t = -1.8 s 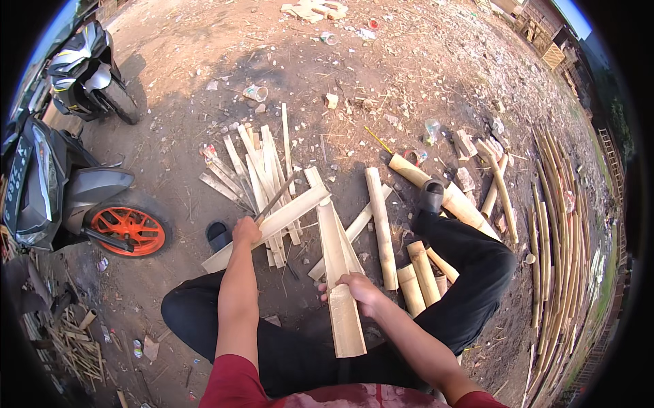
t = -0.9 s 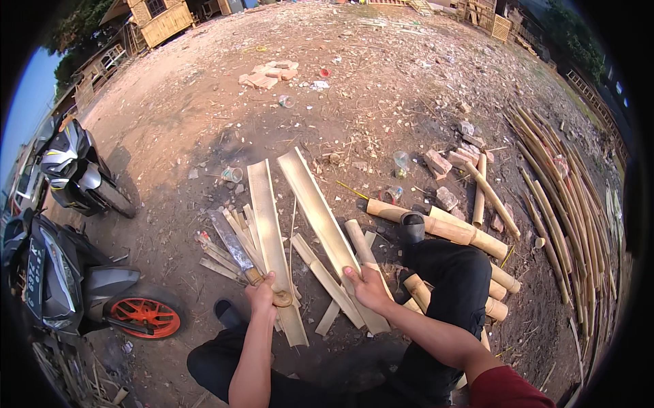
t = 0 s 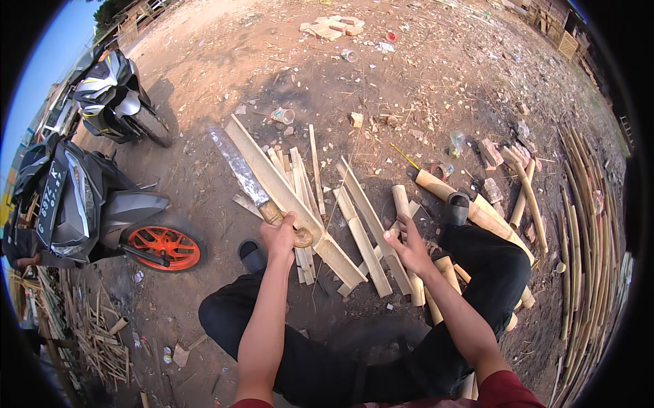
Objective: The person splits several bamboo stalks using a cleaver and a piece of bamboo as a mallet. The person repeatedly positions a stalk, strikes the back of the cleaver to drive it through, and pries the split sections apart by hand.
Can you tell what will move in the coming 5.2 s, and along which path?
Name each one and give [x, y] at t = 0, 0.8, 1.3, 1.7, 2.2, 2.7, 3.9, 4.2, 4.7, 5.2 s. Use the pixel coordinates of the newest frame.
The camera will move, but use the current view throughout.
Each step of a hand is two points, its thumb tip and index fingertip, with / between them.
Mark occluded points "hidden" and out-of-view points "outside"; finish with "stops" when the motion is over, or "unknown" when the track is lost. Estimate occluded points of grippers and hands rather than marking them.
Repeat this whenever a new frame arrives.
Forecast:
cleaver with wooden handle: [248, 182] [253, 174] [296, 164] [286, 176] [333, 208] [343, 222] [343, 225] [343, 226] [345, 227] [355, 234]
split bamboo half: [291, 202] [289, 200] [341, 196] [336, 226] [335, 235] [339, 244] stops
split bamboo half: [372, 222] [357, 235] stops
left hand: [293, 213]/[289, 214] [292, 213]/[287, 216] [290, 231]/[286, 221] [274, 249]/[271, 241] [296, 268]/[290, 264] [300, 279]/[295, 273] unknown
right hand: [388, 232]/[403, 212] [355, 260]/[384, 228] [341, 202]/[341, 197] [338, 234]/[337, 219] [338, 247]/[337, 231] [340, 255]/[336, 234] [338, 254]/[336, 236] [339, 254]/[337, 237] stops

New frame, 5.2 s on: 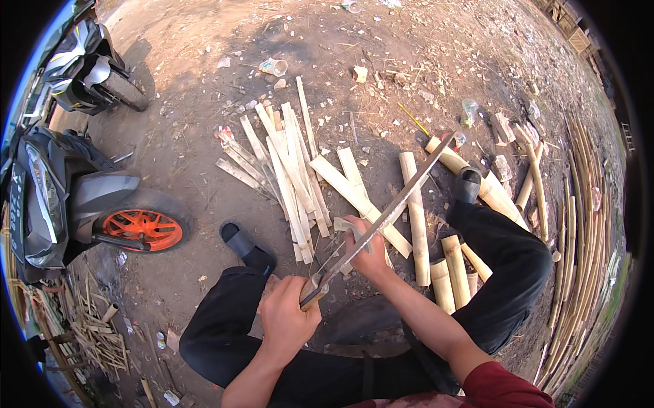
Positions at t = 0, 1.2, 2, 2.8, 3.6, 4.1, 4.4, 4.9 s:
cleaver with wooden handle: [378, 223] [379, 224] [354, 214] [356, 210] [359, 218] [346, 218] [338, 214] [336, 213]
split bamboo half: [350, 228] [351, 230] [338, 227] [347, 233] [356, 214] [348, 207] [343, 198] [342, 195]
thick round bamboo mallet: [417, 216] [417, 216] [409, 217] hidden [534, 62] hidden [392, 179] [523, 77]
left hand: [311, 291]/[307, 286] [312, 295]/[308, 285] [295, 296]/[292, 283] [312, 263]/[312, 252] [326, 249]/[324, 242] [316, 248]/[316, 237] stops
right hand: [348, 240]/[348, 216] [350, 236]/[347, 221] [410, 269]/[426, 252] unknown

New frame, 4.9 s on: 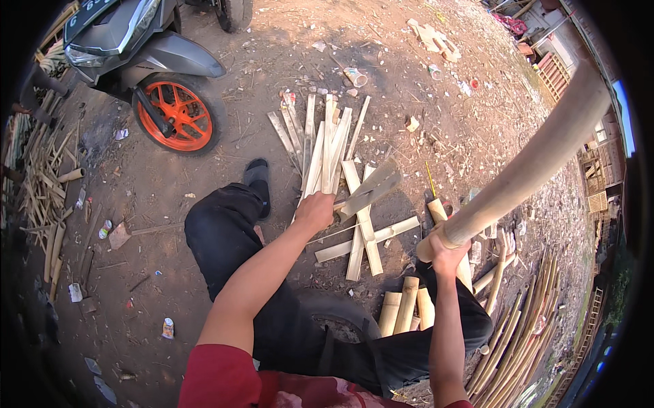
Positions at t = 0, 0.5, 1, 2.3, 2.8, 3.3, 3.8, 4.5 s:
cleaver with wooden handle: [358, 200] [357, 206] [352, 212] [355, 215] [350, 218] [350, 212] [348, 222] [323, 154]
split bamboo half: [370, 190] [373, 193] [379, 193] [390, 197] [391, 210] [385, 187] [361, 214] [321, 264]
thick round bamboo mallet: [526, 173] [541, 139] [423, 186] [417, 194] [390, 221] [511, 204] [450, 205] [398, 258]
left hand: [325, 215]/[327, 206] [323, 217]/[326, 209] [327, 222]/[330, 214] [331, 223]/[333, 219] [328, 225]/[330, 220] [329, 223]/[329, 217] [328, 233]/[327, 230] [293, 171]/[291, 165]
right hand: [433, 234]/[446, 221] [477, 212]/[483, 204] [411, 261]/[425, 250] [398, 253]/[404, 246] [374, 271]/[378, 265] [421, 242]/[431, 235] [425, 268]/[428, 261] [311, 267]/[314, 262]

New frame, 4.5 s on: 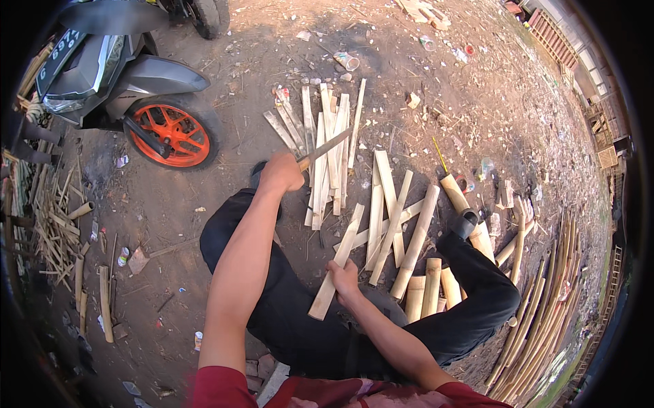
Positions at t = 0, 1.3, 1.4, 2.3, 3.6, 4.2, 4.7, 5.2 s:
cleaver with wooden handle: [322, 150] [348, 98] [349, 98] [354, 104] [416, 182] [417, 189] stops
split bamboo half: [338, 260] [377, 141] stops
split bamboo half: [391, 206] [391, 206] [386, 201] [409, 179] [376, 194] [372, 202] stops
left hand: [294, 173]/[291, 167] [324, 143]/[316, 140] [324, 139]/[315, 138] [323, 147]/[314, 141] [355, 197]/[359, 186] [354, 199]/[359, 188] [355, 202]/[362, 189] [350, 201]/[357, 187]
right hand: [328, 265]/[331, 260] [381, 206]/[399, 198] [380, 208]/[396, 199] [393, 186]/[396, 171] [369, 202]/[373, 184] [361, 206]/[372, 184] [362, 205]/[372, 182] [364, 207]/[379, 182]

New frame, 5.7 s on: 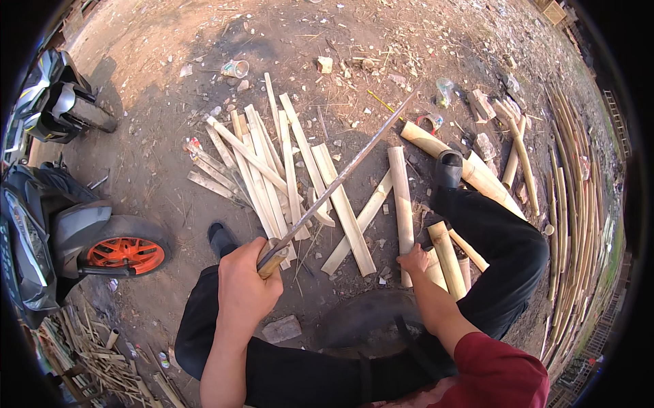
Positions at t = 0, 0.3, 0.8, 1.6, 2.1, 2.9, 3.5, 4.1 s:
cleaver with wooden handle: [332, 187] [333, 173] [346, 168] [339, 162] [336, 171] [322, 180] [313, 179] [325, 191]
split bamboo half: [319, 207] [319, 215] [324, 225] [322, 208] [322, 202] [319, 195] [314, 185] [338, 163]
thick round bamboo mallet: [404, 212] [402, 196] hidden hidden [570, 39] hidden hidden [550, 10]
left hand: [271, 263]/[267, 254] [271, 255]/[269, 240] [288, 238]/[277, 229] [297, 222]/[287, 215] [294, 226]/[284, 222] [291, 228]/[281, 223] [297, 225]/[288, 222] [308, 219]/[304, 217]
right hand: [400, 259]/[417, 246] [395, 237]/[406, 235] unknown

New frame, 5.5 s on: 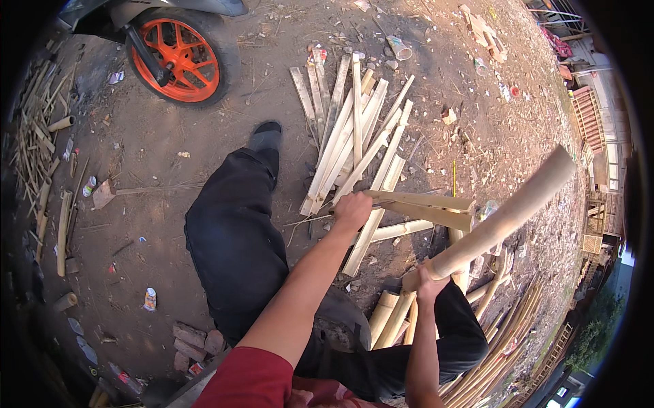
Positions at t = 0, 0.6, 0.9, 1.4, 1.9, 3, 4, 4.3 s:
cleaver with wooden handle: [386, 203] [386, 198] [387, 198] [381, 197] [389, 198] [386, 196] [375, 203] [382, 177]
split bamboo half: [421, 208] [426, 198] [431, 196] [430, 198] [436, 202] [437, 201] [398, 203] [365, 136]
thick round bamboo mallet: [501, 222] [553, 255] [454, 209] [412, 217] [410, 215] [472, 219] [405, 251] [392, 259]
left hand: [364, 209]/[363, 209] [361, 203]/[362, 202] [366, 202]/[366, 201] [366, 198]/[366, 198] [370, 199]/[368, 201] [361, 204]/[361, 204] [358, 207]/[355, 204] [350, 181]/[346, 167]
right hand: [420, 269]/[427, 264] [469, 256]/[484, 245] [424, 265]/[427, 261] [397, 263]/[400, 260] [401, 264]/[409, 258] [411, 266]/[416, 263] [382, 289]/[381, 289] [373, 285]/[372, 285]

